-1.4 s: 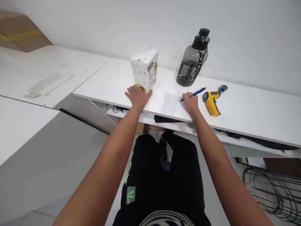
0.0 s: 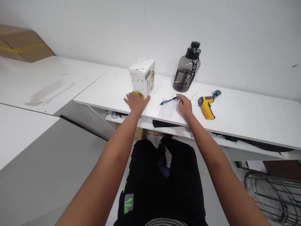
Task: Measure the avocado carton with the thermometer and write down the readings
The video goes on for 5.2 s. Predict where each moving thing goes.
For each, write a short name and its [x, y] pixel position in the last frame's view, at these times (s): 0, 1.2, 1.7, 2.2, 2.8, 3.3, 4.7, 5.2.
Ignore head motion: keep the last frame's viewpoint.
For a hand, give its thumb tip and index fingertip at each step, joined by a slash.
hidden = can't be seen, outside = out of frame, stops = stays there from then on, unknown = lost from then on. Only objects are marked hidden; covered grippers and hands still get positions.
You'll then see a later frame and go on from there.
white avocado Super Meal carton: [142, 78] [151, 92] [165, 149] [174, 153] [178, 158] [173, 161] [170, 157] [169, 157]
yellow infrared thermometer: [206, 106] [214, 120] [200, 177] [205, 186] [212, 200] [206, 206] [204, 205] [200, 201]
left hand: [149, 96]/[133, 91] [146, 105]/[141, 104] [153, 164]/[147, 153] [156, 171]/[149, 157] [155, 181]/[150, 161] [150, 184]/[146, 164] [148, 184]/[145, 161] [147, 181]/[145, 162]
right hand: [181, 101]/[175, 94] [207, 118]/[213, 109] [204, 202]/[191, 171] unknown

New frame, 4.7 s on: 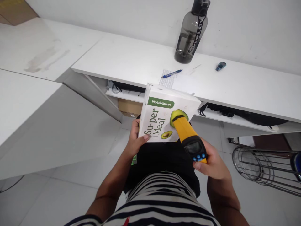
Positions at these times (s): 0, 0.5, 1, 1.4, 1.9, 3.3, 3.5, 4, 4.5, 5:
white avocado Super Meal carton: [166, 115] [166, 116] [165, 116] [150, 112] [138, 107] [150, 44] stops
yellow infrared thermometer: [191, 142] [189, 140] [186, 138] [187, 128] [187, 124] [205, 76] [201, 75] [205, 71] stops
blue ballpoint pen: [172, 74] [172, 74] [172, 74] [172, 74] [172, 74] [172, 74] [172, 74] [172, 74] [180, 66] [186, 72]
left hand: [147, 135]/[144, 122] [147, 134]/[144, 123] [147, 131]/[144, 123] [143, 123]/[140, 123] [138, 122]/[131, 122] [154, 70]/[141, 66] [154, 69]/[140, 66] [150, 68]/[137, 63] [149, 68]/[137, 63] [149, 70]/[137, 63]
right hand: [191, 163]/[183, 139] [189, 161]/[182, 143] [186, 157]/[180, 139] [181, 138]/[181, 131] [181, 133]/[185, 124] [202, 88]/[207, 81] [200, 85]/[205, 79] [189, 72]/[190, 66] [176, 68]/[178, 71] [177, 70]/[177, 70]

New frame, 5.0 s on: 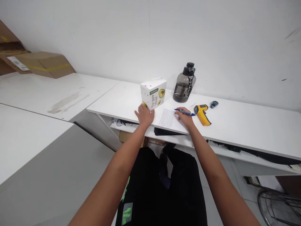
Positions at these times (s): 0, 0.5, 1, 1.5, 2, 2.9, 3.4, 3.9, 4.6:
blue ballpoint pen: [185, 112] [186, 110] [185, 110] [185, 110] [186, 110] [187, 110] [186, 112] [182, 114] [170, 114]
right hand: [176, 111]/[176, 109] [178, 112]/[178, 115] [177, 113]/[178, 115] [178, 113]/[178, 115] [178, 113]/[178, 115] [180, 112]/[180, 114] [178, 110]/[178, 110] [178, 112]/[177, 105] [194, 111]/[197, 107]

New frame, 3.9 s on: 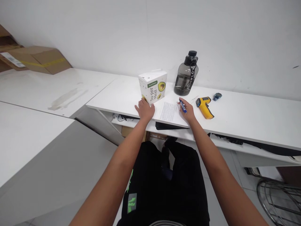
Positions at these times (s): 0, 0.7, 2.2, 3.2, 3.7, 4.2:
yellow infrared thermometer: [204, 106] [200, 103] [207, 101] [201, 101] stops
blue ballpoint pen: [183, 107] [171, 108] stops
right hand: [179, 105]/[178, 98] [196, 103]/[199, 99] [201, 107]/[207, 105] [198, 109]/[204, 104] stops

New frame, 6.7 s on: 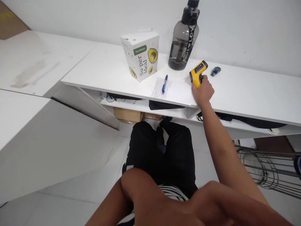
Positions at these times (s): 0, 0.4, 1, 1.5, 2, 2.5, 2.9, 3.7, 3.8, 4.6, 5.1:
white avocado Super Meal carton: [141, 55] [141, 55] [141, 57] [132, 92] [149, 133] [149, 138] [149, 140] [131, 126] [128, 117] [138, 118] [130, 111]
yellow infrared thermometer: [198, 74] [197, 75] [196, 75] [209, 93] [174, 165] [175, 167] [175, 170] [168, 160] [167, 159] [184, 144] [187, 137]
right hand: [193, 84]/[202, 76] [193, 84]/[202, 76] [192, 86]/[200, 79] [197, 103]/[203, 91] [180, 186]/[169, 157] [180, 188]/[169, 158] [179, 190]/[169, 158] unknown

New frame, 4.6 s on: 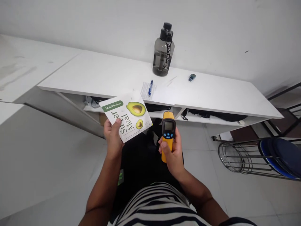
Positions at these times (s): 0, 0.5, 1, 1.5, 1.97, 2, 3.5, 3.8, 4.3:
white avocado Super Meal carton: [127, 116] [119, 110] [113, 66] [126, 63] stops
yellow infrared thermometer: [168, 132] [171, 128] [191, 91] [188, 88] [185, 89] stops
blue ballpoint pen: [150, 88] [150, 88] [150, 88] [150, 88] [150, 88] [150, 88] [163, 85] stops
left hand: [119, 118]/[115, 116] [113, 111]/[106, 110] [116, 73]/[96, 65] [133, 81]/[114, 71] [133, 83]/[115, 73] stops
right hand: [162, 141]/[172, 126] [168, 136]/[176, 124] [187, 100]/[193, 93] [185, 94]/[190, 90] [167, 88]/[164, 82] [164, 88]/[160, 83] [152, 84]/[157, 90] stops

